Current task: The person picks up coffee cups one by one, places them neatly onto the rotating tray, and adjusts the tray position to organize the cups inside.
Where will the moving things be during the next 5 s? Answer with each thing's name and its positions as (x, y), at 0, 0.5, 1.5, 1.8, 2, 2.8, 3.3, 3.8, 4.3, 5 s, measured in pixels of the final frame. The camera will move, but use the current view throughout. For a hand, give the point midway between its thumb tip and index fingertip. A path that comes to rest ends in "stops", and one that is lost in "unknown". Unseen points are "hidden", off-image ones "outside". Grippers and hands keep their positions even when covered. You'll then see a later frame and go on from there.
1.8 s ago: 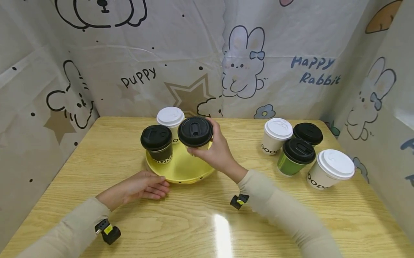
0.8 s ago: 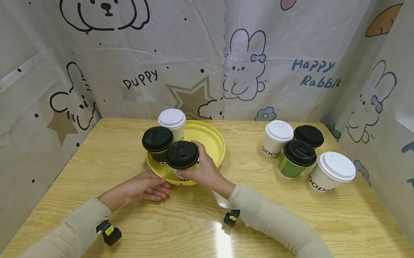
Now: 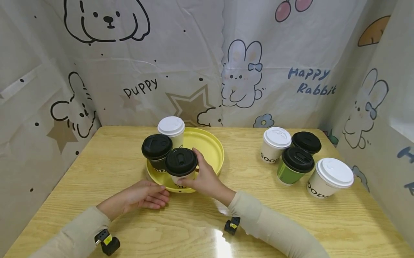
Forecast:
white cup with black lid: (182, 168) (182, 168) (182, 168) (179, 167) (174, 167) (168, 165) (168, 164) (168, 164) (165, 163) (160, 156)
black cup with black lid: (157, 153) (157, 153) (157, 153) (157, 150) (157, 145) (158, 139) (159, 139) (159, 139) (161, 136) (169, 133)
white cup with white lid: (172, 132) (172, 132) (172, 132) (175, 131) (178, 131) (182, 132) (183, 132) (183, 132) (186, 131) (195, 132)
left hand: (165, 189) (166, 189) (165, 189) (162, 186) (158, 184) (155, 183) (169, 193) (172, 191) (167, 189) (156, 180)
right hand: (183, 162) (187, 163) (214, 170) (213, 174) (211, 180) (208, 184) (217, 167) (216, 167) (216, 174) unknown

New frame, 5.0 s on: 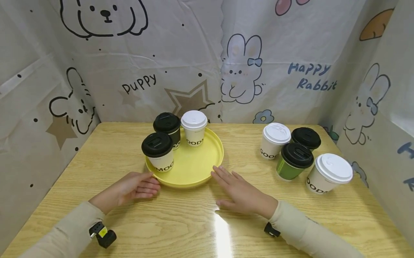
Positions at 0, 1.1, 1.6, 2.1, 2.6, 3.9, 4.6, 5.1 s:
white cup with white lid: (329, 174) (329, 174) (329, 174) (329, 174) (329, 174) (327, 174) (343, 162) (318, 130)
left hand: (155, 176) (168, 183) (165, 182) stops

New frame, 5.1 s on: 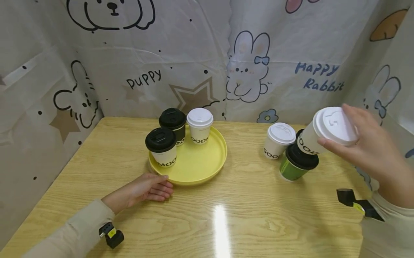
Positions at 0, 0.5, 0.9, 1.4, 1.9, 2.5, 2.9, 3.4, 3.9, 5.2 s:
white cup with white lid: (327, 131) (242, 129) (211, 135) (195, 140) (191, 140) stops
right hand: (321, 122) (238, 121) (206, 128) (190, 132) (184, 133) (184, 133) (184, 134) (184, 135) (182, 135) (191, 136)

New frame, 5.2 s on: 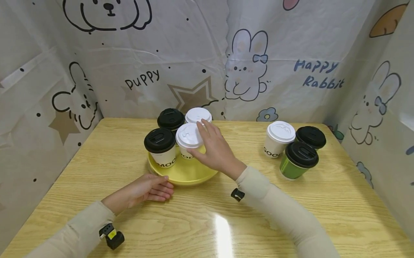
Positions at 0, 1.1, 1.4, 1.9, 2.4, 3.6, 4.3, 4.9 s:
right hand: (190, 136) (185, 138) (185, 138) (186, 139) (185, 139) (197, 135) (279, 144) (290, 150)

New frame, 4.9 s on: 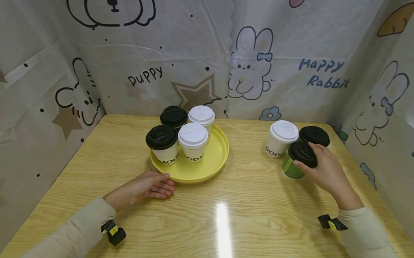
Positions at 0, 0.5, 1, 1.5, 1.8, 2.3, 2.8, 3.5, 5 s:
green cup with black lid: (299, 160) (298, 160) (284, 156) (256, 153) (234, 150) (201, 152) (185, 157) (178, 159) (179, 159)
right hand: (293, 150) (293, 150) (280, 147) (252, 145) (230, 143) (197, 146) (180, 151) (172, 155) (198, 147)

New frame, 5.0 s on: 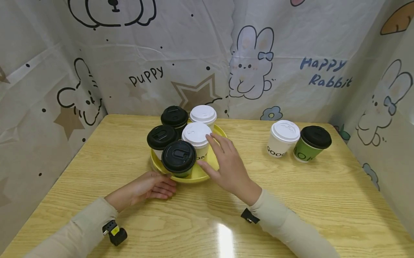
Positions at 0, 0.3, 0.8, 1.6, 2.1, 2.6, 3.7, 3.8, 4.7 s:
white cup with black lid: (161, 143) (161, 143) (161, 140) (163, 133) (162, 133) (162, 133) (168, 125) stops
white cup with white lid: (197, 141) (197, 141) (197, 142) (194, 143) (194, 143) (194, 143) (189, 144) stops
green cup with black lid: (179, 159) (179, 159) (176, 158) (167, 154) (168, 155) (168, 155) (160, 147) stops
black cup with black lid: (175, 121) (175, 121) (177, 120) (184, 116) (183, 116) (183, 116) (194, 115) stops
white cup with white lid: (204, 118) (204, 118) (206, 120) (212, 128) (211, 127) (211, 127) (215, 135) stops
left hand: (171, 178) (171, 178) (167, 177) (158, 171) (167, 180) (174, 182) (161, 173) stops
right hand: (198, 147) (218, 155) (218, 168) (211, 181) (223, 159) (224, 157) unknown

